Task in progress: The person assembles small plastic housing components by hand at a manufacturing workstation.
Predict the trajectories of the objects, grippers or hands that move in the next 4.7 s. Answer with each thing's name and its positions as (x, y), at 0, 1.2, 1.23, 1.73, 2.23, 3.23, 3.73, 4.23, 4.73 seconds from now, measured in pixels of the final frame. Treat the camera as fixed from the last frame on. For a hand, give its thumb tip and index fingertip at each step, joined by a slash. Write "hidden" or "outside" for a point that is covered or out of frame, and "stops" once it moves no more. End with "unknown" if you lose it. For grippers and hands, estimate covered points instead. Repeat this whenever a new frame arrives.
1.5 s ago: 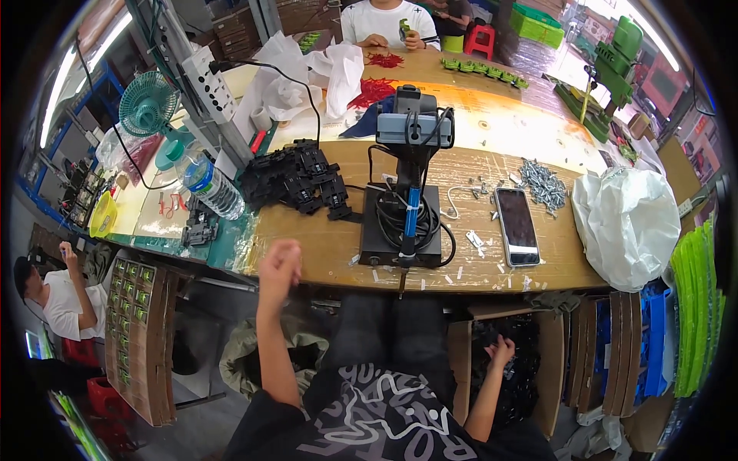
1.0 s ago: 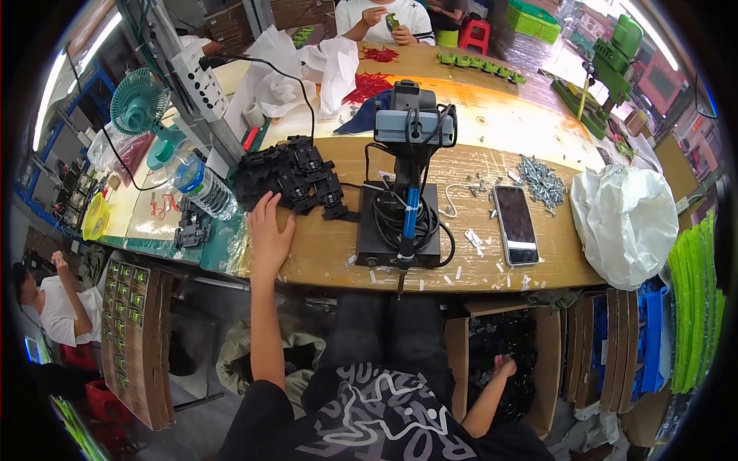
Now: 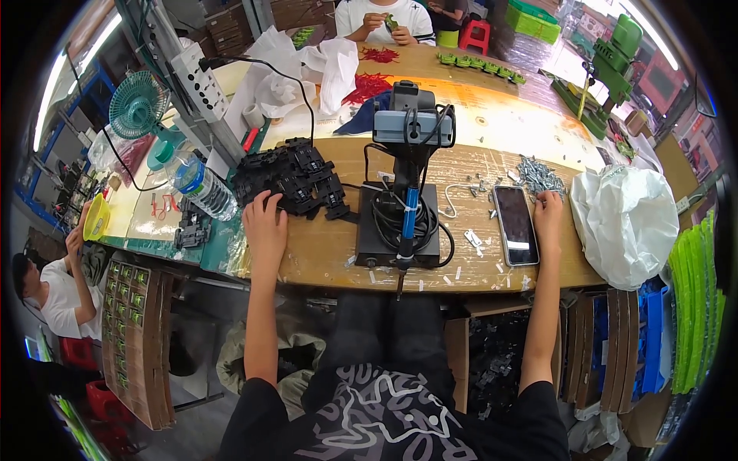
black plastic toy car chassis: (261, 196) (246, 208) (245, 208) (243, 240) (387, 308) (403, 335) (400, 367) (395, 345) (392, 338)
small gray plastic insert: hidden (541, 198) (541, 198) (553, 201) (452, 293) (422, 312) hidden hidden hidden
left hand: (281, 213)/(278, 197) (242, 208)/(236, 200) (241, 208)/(235, 200) (233, 238)/(253, 217) (392, 321)/(391, 325) (405, 349)/(398, 340) (396, 346)/(404, 349) (396, 323)/(398, 322) (395, 313)/(395, 312)
right hand: (539, 202)/(540, 199) (542, 200)/(542, 197) (542, 201)/(542, 197) (550, 202)/(551, 196) (449, 300)/(460, 291) (427, 315)/(430, 310) (428, 341)/(424, 337) (411, 322)/(413, 304) (402, 341)/(404, 334)

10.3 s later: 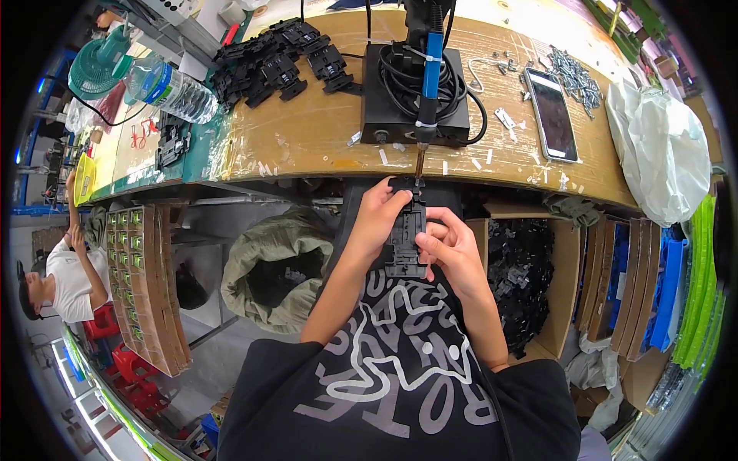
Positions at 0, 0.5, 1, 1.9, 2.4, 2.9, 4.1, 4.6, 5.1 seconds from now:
left hand: (408, 192)/(414, 191) (406, 193)/(409, 196) (255, 95)/(249, 95) (257, 80)/(244, 74) (244, 87)/(239, 79) unknown
right hand: (419, 237)/(418, 217) (421, 238)/(422, 220) (523, 250)/(528, 255) (577, 95)/(578, 84) (550, 77)/(544, 70) (551, 74)/(551, 69) (548, 76)/(551, 71) (553, 76)/(555, 69) (556, 80)/(555, 74)

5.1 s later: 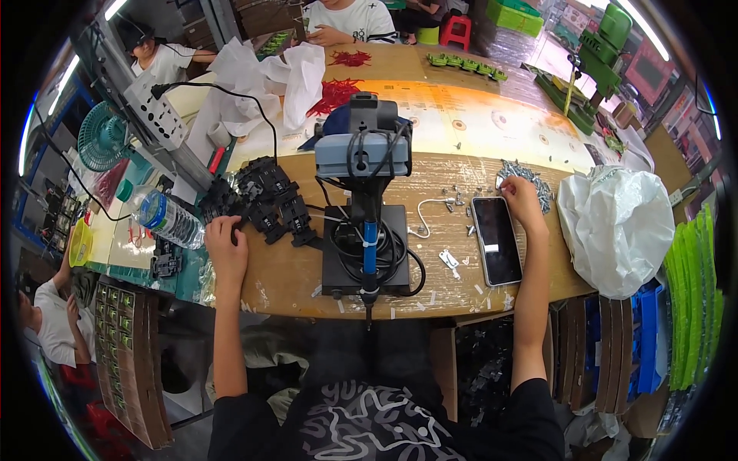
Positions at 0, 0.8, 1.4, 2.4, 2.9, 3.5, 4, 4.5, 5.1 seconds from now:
black plastic toy car chassis: (234, 226) (218, 226) (237, 321) (355, 350) (352, 346) (316, 346) (309, 348) (337, 359) (356, 398)
small gray plastic insert: (499, 182) (502, 182) (490, 266) (381, 334) (395, 326) (390, 333) (385, 339) hidden hidden
left hand: (238, 233)/(236, 219) (228, 226)/(221, 220) (236, 299)/(232, 286) (389, 345)/(371, 333) (383, 329)/(370, 324) (314, 317)/(320, 313) (311, 328)/(316, 324) (337, 392)/(340, 338) (374, 369)/(383, 368)
right hand: (507, 194)/(506, 188) (513, 195)/(509, 188) (498, 278)/(502, 264) (401, 343)/(415, 323) (401, 332)/(408, 325) (393, 341)/(400, 336) (389, 343)/(396, 340) (402, 341)/(419, 328) (390, 360)/(399, 352)

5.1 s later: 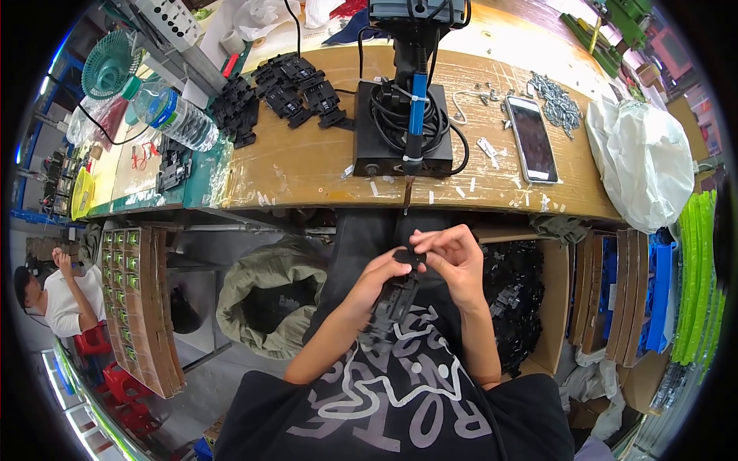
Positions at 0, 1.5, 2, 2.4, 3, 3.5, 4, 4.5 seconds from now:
black plastic toy car chassis: (393, 295) (402, 263) (402, 258) (402, 258) (402, 255) (403, 263) stops
left hand: (408, 265)/(418, 265) (399, 230)/(400, 227) (398, 227)/(401, 223) (398, 226)/(401, 222) (399, 224)/(403, 220) (400, 229)/(400, 224) (399, 233)/(399, 232) (400, 235)/(400, 233)
right hand: (426, 255)/(437, 243) (415, 274)/(412, 254) (415, 271)/(410, 250) (415, 266)/(411, 248) (416, 262)/(411, 244) (415, 272)/(411, 253) (416, 276)/(413, 256) (416, 280)/(413, 259)

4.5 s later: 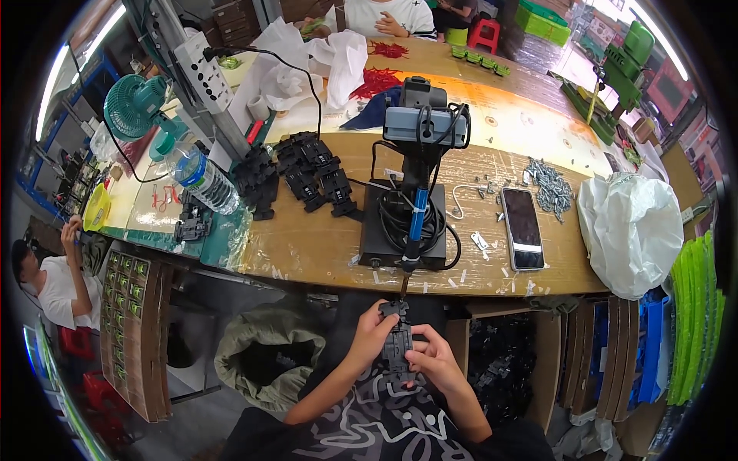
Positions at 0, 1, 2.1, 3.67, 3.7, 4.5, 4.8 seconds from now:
left hand: (397, 315)/(397, 312) (380, 321)/(386, 315) (397, 309)/(402, 307) (279, 199)/(272, 188) stops
right hand: (408, 355)/(407, 336) (393, 357)/(392, 340) (407, 349)/(406, 332) (564, 243)/(568, 234) (559, 233)/(562, 225) (543, 210)/(546, 208) (543, 211)/(545, 207)

